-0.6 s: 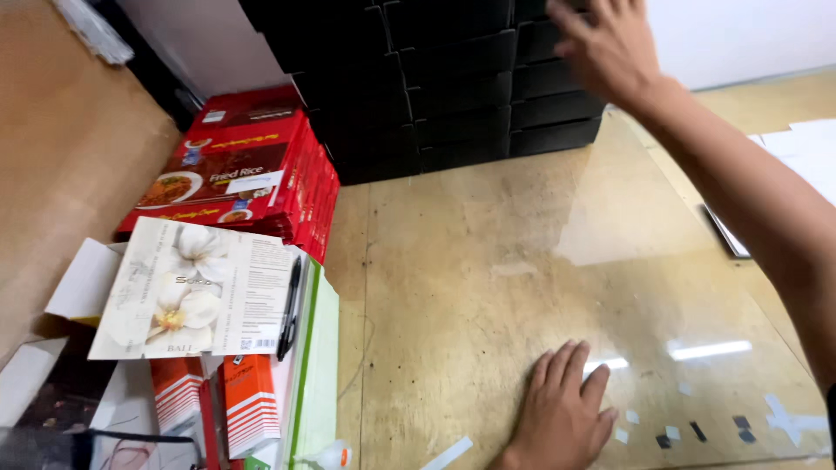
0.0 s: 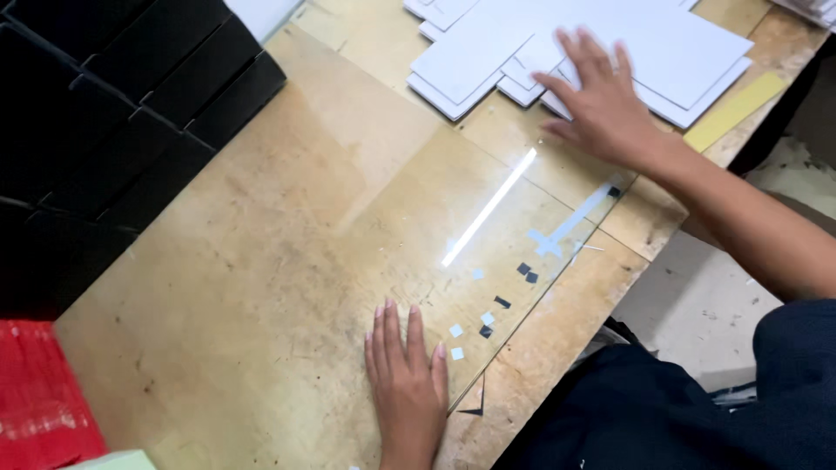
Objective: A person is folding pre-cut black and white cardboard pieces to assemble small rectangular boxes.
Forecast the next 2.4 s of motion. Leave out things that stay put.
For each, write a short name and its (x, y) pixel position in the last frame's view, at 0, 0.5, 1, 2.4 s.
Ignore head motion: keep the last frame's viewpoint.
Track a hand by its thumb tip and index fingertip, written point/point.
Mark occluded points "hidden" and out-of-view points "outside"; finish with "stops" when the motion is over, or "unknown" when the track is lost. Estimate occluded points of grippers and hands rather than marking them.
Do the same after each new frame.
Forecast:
white pre-cut cardboard sheet: (555, 33) (577, 38) (573, 44) hidden
right hand: (545, 129)/(534, 75) (663, 94)/(688, 38) (645, 113)/(684, 58) unknown

